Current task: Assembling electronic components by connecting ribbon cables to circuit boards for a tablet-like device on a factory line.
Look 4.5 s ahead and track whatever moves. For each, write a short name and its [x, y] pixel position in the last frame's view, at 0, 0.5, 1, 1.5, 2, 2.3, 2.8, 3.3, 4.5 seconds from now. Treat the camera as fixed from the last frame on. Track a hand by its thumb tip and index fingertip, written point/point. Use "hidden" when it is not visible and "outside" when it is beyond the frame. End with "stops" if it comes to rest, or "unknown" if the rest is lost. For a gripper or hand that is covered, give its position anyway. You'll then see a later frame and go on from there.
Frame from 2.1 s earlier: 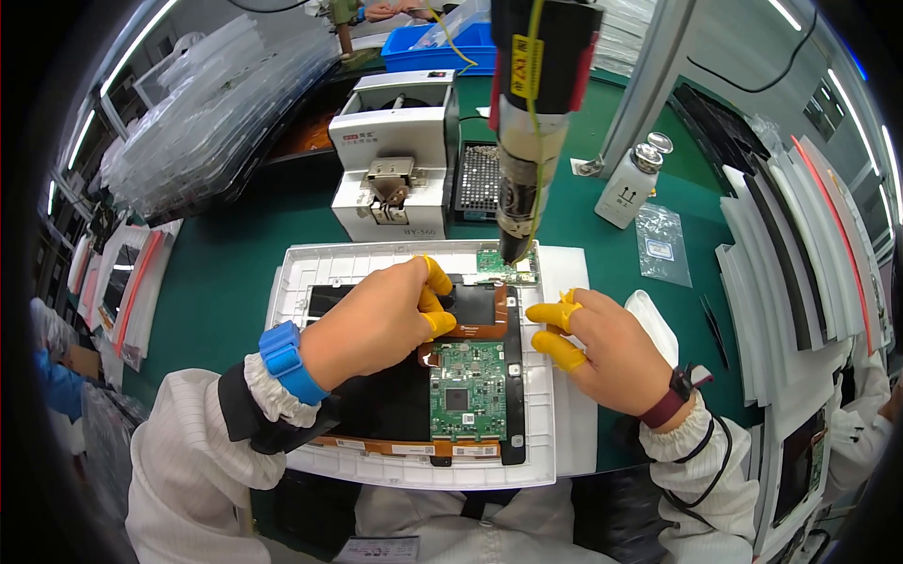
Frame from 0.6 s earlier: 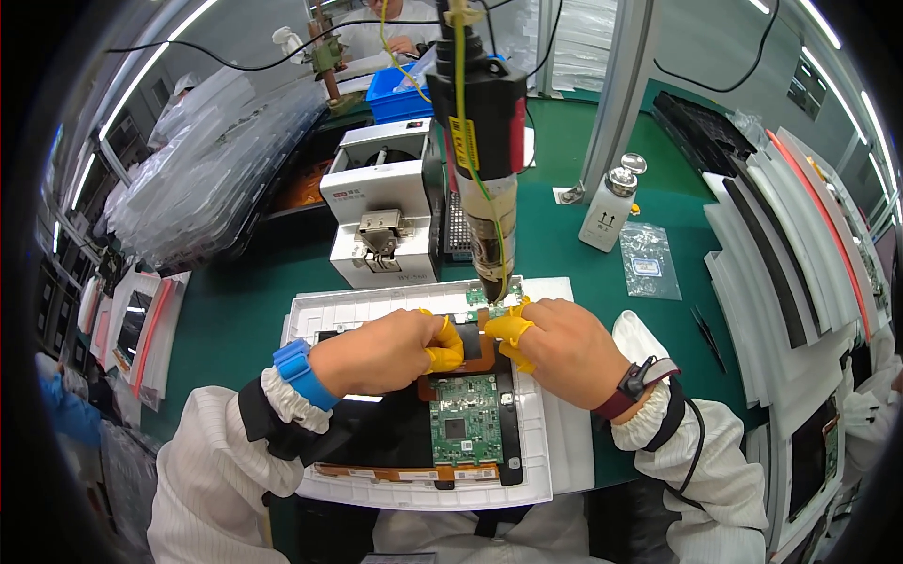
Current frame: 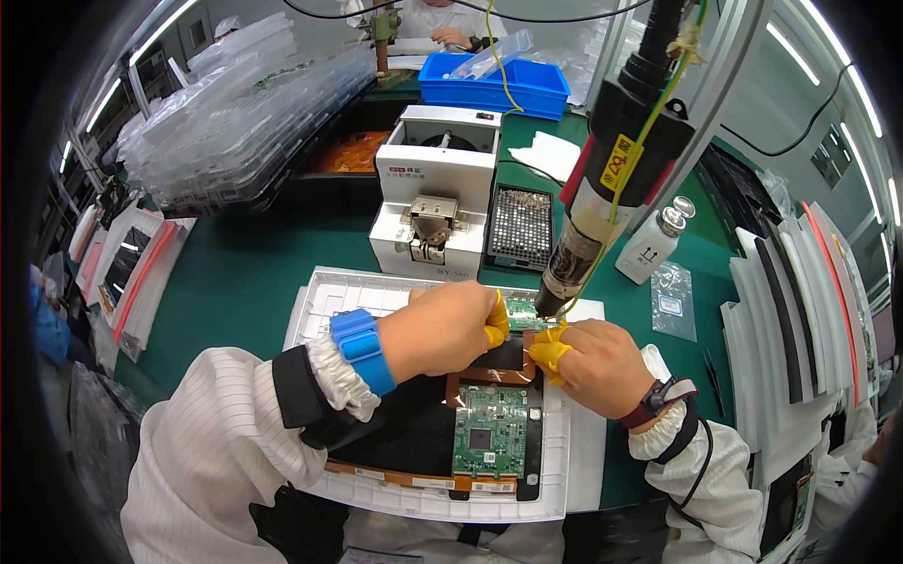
left hand: [484, 340]/[485, 330] [485, 332]/[491, 319] [495, 325]/[505, 314] [493, 326]/[507, 315] [488, 327]/[496, 318] [496, 325]/[506, 320] [498, 326]/[506, 317] [495, 326]/[505, 316] [485, 337]/[494, 328]
right hand: [558, 372]/[561, 363] [548, 364]/[553, 355] [548, 361]/[560, 356] [543, 361]/[554, 354] [550, 361]/[547, 352] stops

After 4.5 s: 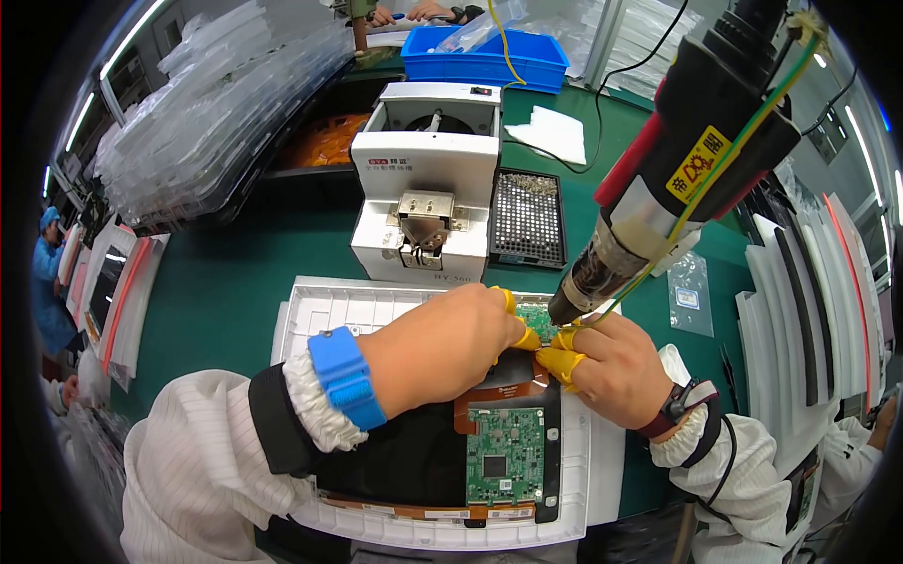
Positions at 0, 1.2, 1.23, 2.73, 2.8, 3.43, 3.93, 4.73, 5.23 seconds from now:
orange ribbon cable: [512, 391] [512, 391] [512, 391] [514, 388] [513, 386] [495, 379] stops
left hand: [492, 347]/[501, 335] [503, 349]/[507, 341] [502, 350]/[504, 342] [482, 366]/[484, 355] [482, 364]/[484, 354] [403, 338]/[439, 310] [369, 515]/[363, 499] [239, 425]/[240, 393] [249, 426]/[242, 391]
right hand: [566, 374]/[561, 366] [564, 371]/[552, 361] [565, 371]/[552, 361] [576, 370]/[572, 357] [574, 369]/[568, 356] [625, 403]/[625, 388] [611, 484]/[625, 489] [649, 481]/[637, 443] [626, 460]/[644, 433]

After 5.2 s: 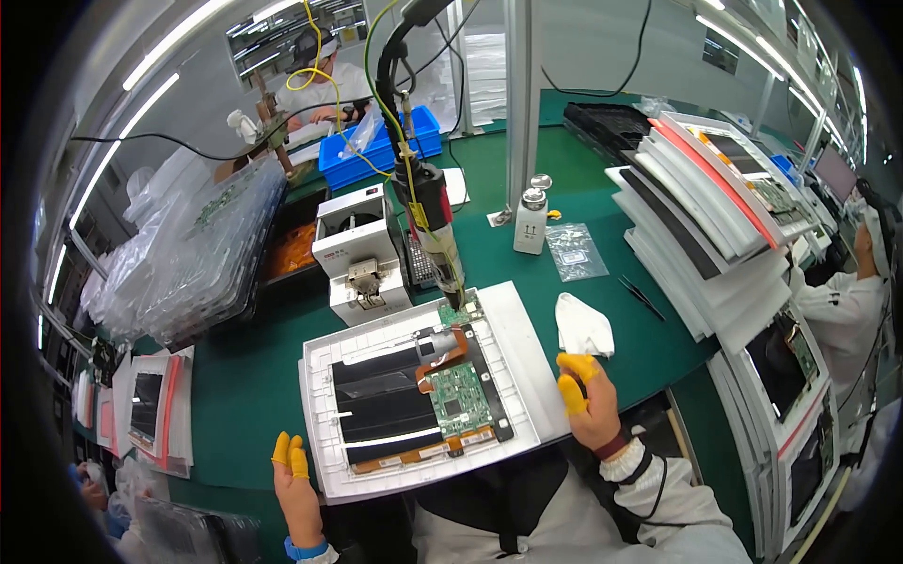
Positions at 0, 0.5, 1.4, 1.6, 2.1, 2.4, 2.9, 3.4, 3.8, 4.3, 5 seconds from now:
white tablet housing with green circuit boards: [413, 396] [413, 396] [422, 429] [413, 434] [385, 437] [377, 451] [415, 495] [629, 463] [791, 271] [768, 129] [757, 156]
left hand: [296, 454]/[285, 435] [299, 455]/[300, 432] [328, 460]/[325, 447] [328, 465]/[320, 453] [307, 459]/[310, 456] [292, 475]/[298, 473] [288, 556]/[286, 528] [373, 493]/[402, 455] [459, 411]/[565, 386] [400, 478]/[459, 455] [400, 495]/[433, 461]
right hand: [560, 386]/[566, 362] [515, 372]/[527, 353] [542, 399]/[541, 398] [532, 401]/[535, 397] [502, 380]/[497, 380] [494, 388]/[493, 390] [534, 442]/[504, 433] [749, 459]/[725, 416] [860, 356]/[846, 334] [817, 167]/[811, 158] [809, 189]/[799, 181]

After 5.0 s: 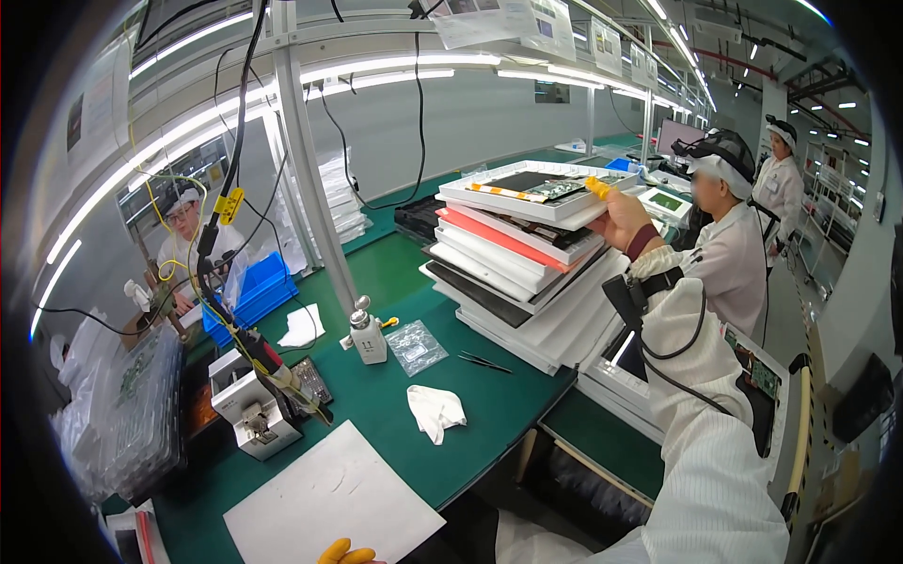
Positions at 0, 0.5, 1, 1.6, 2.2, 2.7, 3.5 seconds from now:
white foam sheet: [333, 508] [333, 508] [333, 508] [333, 508] [337, 506] [346, 505] [369, 493]
left hand: outside/[346, 542] outside/[345, 547] outside/[347, 554] outside/[349, 553] outside/[386, 544] [361, 554]/[326, 528] unknown
right hand: [603, 186]/[595, 183] [617, 212]/[613, 223] [613, 229]/[609, 234] [609, 219]/[600, 219] [607, 294]/[604, 269] [462, 438]/[462, 441] [479, 443]/[479, 435]

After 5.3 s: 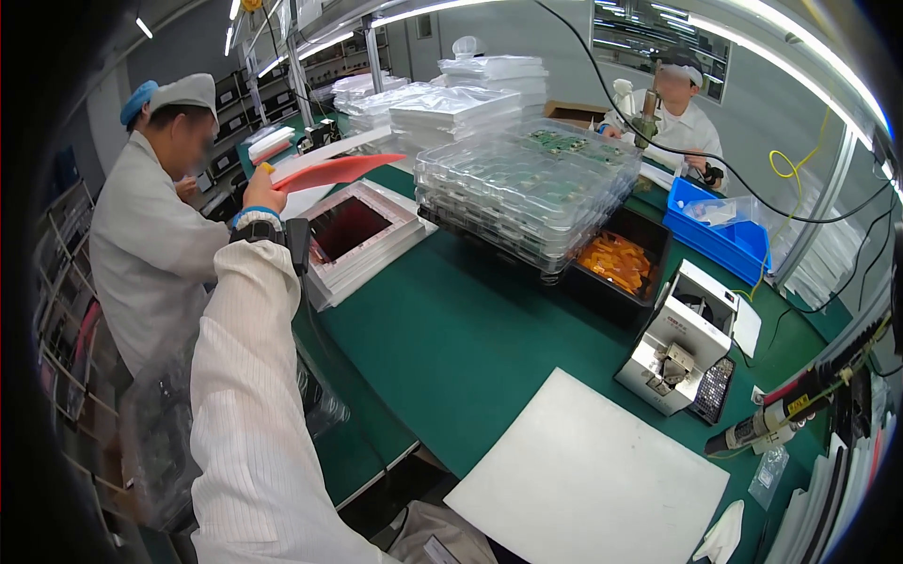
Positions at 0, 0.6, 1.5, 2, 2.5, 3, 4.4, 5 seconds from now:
white screen housing with pink foam backing: [332, 158] [301, 109] outside outside [651, 556] [644, 522] [644, 520] [629, 517]
left hand: [281, 171]/[284, 170] [164, 151]/[182, 141] outside/[428, 535] [387, 441]/[459, 452] [511, 482]/[527, 465] [500, 448]/[512, 437] [493, 444]/[498, 423] [509, 472]/[511, 436]
right hand: outside outside outside/[524, 554] outside/[646, 558] [690, 541]/[681, 528] [671, 528]/[683, 535] [661, 547]/[692, 523] [677, 532]/[699, 516]

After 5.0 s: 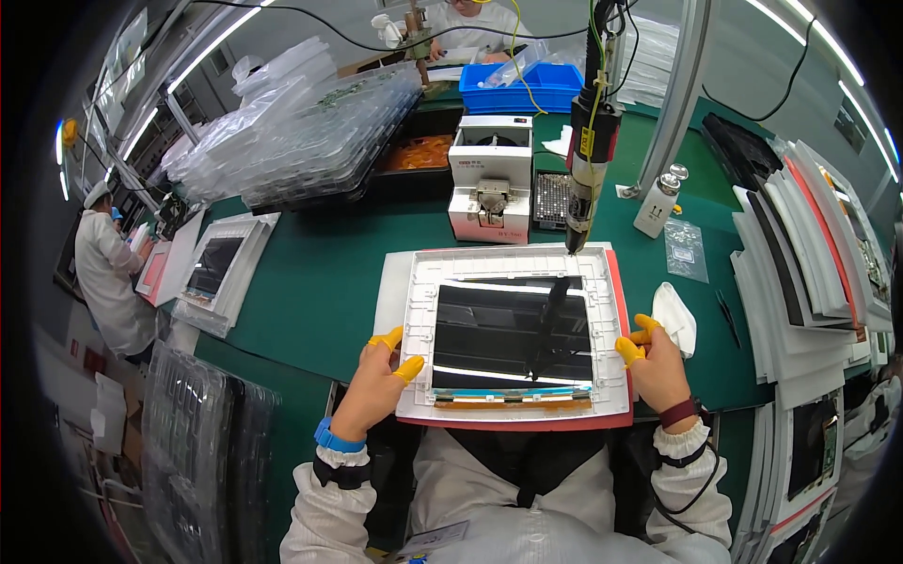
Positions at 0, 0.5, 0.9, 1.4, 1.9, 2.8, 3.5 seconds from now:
white screen housing with pink foam backing: [512, 336] [516, 342] [517, 369] [429, 357] [461, 370] [537, 353] [533, 342]
white foam sheet: [392, 293] [392, 293] [392, 293] [392, 293] [392, 293] [401, 325] [325, 290]
left hand: [419, 364]/[405, 334] [391, 353]/[397, 335] [394, 369]/[391, 353] [330, 350]/[324, 341] [345, 365]/[348, 357] [362, 296]/[357, 250] [216, 255]/[221, 241]
right hand: [622, 344]/[639, 321] [607, 345]/[627, 343] [601, 383]/[623, 385] [514, 375]/[538, 375] [557, 384]/[573, 375] [639, 362]/[650, 354] [635, 356]/[645, 344]

